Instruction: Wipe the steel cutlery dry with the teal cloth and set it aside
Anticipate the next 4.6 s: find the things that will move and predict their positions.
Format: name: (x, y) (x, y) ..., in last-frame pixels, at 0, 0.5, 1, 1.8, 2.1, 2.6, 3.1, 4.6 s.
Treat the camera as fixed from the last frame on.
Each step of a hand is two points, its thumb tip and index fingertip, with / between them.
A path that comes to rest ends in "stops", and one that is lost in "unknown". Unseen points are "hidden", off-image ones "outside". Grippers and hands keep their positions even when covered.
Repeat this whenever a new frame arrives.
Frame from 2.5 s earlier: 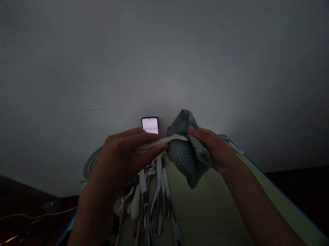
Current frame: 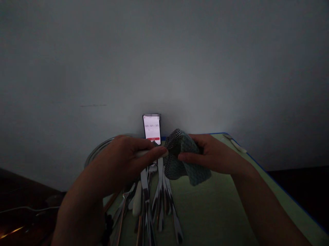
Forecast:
white-handled steel fork: (162, 152) (169, 146) (168, 149) (166, 150) (166, 150) (167, 152) (165, 152) (164, 152)
left hand: (163, 153)/(154, 163) (148, 158)/(153, 146) (150, 160)/(155, 151) unknown
right hand: (179, 157)/(171, 152) (183, 142)/(181, 146) (181, 145)/(180, 148) (179, 150)/(177, 150) (179, 148)/(176, 149) (181, 145)/(179, 148) (182, 145)/(180, 146) (177, 144)/(176, 148)

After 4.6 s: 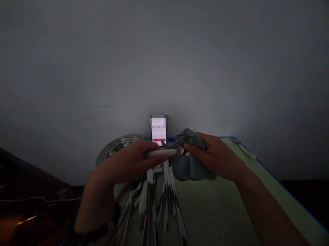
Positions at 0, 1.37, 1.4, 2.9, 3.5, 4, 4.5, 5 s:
teal cloth: (191, 158) (193, 156) (191, 154) (193, 164) stops
right hand: (185, 145)/(184, 148) (186, 140)/(185, 149) (189, 137)/(186, 147) (181, 156)/(178, 148) (181, 152)/(181, 156) (182, 150)/(182, 156) (181, 154)/(181, 156) (182, 155)/(183, 156)

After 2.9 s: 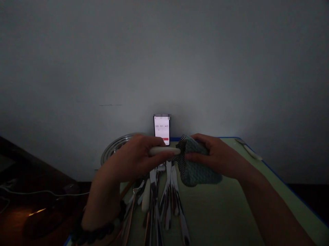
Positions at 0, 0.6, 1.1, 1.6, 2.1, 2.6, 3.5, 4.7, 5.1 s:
teal cloth: (198, 164) (199, 165) (199, 164) (198, 165) (197, 165) (195, 158) (197, 132) (179, 159) (187, 163)
white-handled steel fork: (175, 151) (176, 151) (175, 151) (175, 151) (174, 152) (171, 150) (165, 150) (164, 153) (168, 152)
right hand: (186, 156)/(182, 147) (186, 151)/(186, 156) (187, 150)/(186, 155) (186, 154)/(186, 155) (187, 154)/(187, 155) (191, 146)/(193, 151) (207, 122)/(196, 122) (178, 150)/(170, 142) (182, 148)/(180, 146)

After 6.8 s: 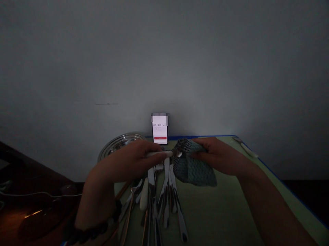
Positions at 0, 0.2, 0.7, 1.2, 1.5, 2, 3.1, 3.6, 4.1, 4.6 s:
teal cloth: (193, 165) (195, 162) (195, 137) (194, 147) (190, 153) (188, 153) (190, 173) (193, 180) (198, 171) (192, 160)
white-handled steel fork: (168, 154) (163, 152) (152, 154) (152, 156) (156, 161) (164, 160) (171, 154) (177, 159) (181, 149) (182, 142)
left hand: (170, 156)/(160, 166) (163, 155)/(154, 166) (163, 148)/(163, 152) (161, 146)/(160, 149) (161, 151)/(161, 150) (169, 155)/(169, 157) (175, 140)/(171, 148) (176, 156)/(165, 169) (176, 140)/(169, 152) (174, 135)/(169, 147)
right hand: (188, 154)/(179, 156) (192, 153)/(183, 155) (200, 131)/(189, 133) (206, 122)/(185, 130) (191, 136)/(182, 140) (190, 130)/(180, 138) (177, 157)/(173, 163) (179, 164)/(185, 170) (180, 153)/(183, 160) (183, 147)/(189, 155)

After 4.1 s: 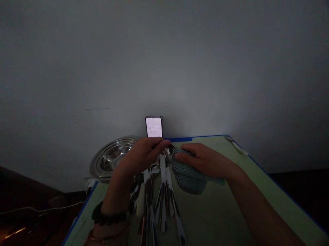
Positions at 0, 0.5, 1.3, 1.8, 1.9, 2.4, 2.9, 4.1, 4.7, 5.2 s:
teal cloth: (191, 172) (186, 161) (192, 177) (210, 159) (206, 161) (199, 170) (193, 154) (199, 162) (205, 159) (201, 169)
white-handled steel fork: (175, 152) (175, 145) (177, 159) (193, 143) (189, 146) (178, 158) (179, 144) (180, 149) (182, 148) (183, 154)
left hand: (169, 144)/(163, 156) (167, 139)/(163, 150) (163, 159)/(168, 155) (181, 145)/(187, 134) (180, 145)/(184, 139) (171, 155)/(165, 172) (170, 143)/(164, 154) (165, 144)/(158, 160) (168, 146)/(162, 161) (182, 151)/(174, 167)
right hand: (173, 156)/(177, 163) (177, 149)/(183, 157) (180, 166)/(186, 171) (195, 147)/(192, 151) (192, 151)/(192, 154) (188, 166)/(185, 163) (187, 151)/(184, 148) (182, 154)/(184, 154) (193, 159)/(190, 153) (182, 158)/(190, 163)

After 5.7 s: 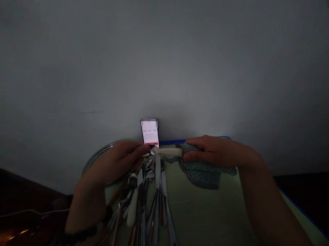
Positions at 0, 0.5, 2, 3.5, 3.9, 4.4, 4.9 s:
teal cloth: (202, 167) (182, 164) (173, 156) (193, 166) (196, 166) (183, 147) (182, 150)
white-handled steel fork: (163, 151) (151, 136) (153, 155) (158, 158) (160, 155) (155, 157) (156, 158)
left hand: (149, 148)/(141, 164) (162, 145)/(164, 137) (156, 158)/(158, 163) (157, 164)/(159, 158) (154, 160)/(160, 152) (147, 157)/(147, 171) (148, 158)/(140, 174)
right hand: (182, 159)/(187, 161) (171, 150)/(173, 154) (168, 156)/(159, 149) (178, 155)/(182, 159) (180, 152)/(182, 157) (183, 142)/(178, 150) (175, 146)/(174, 151)

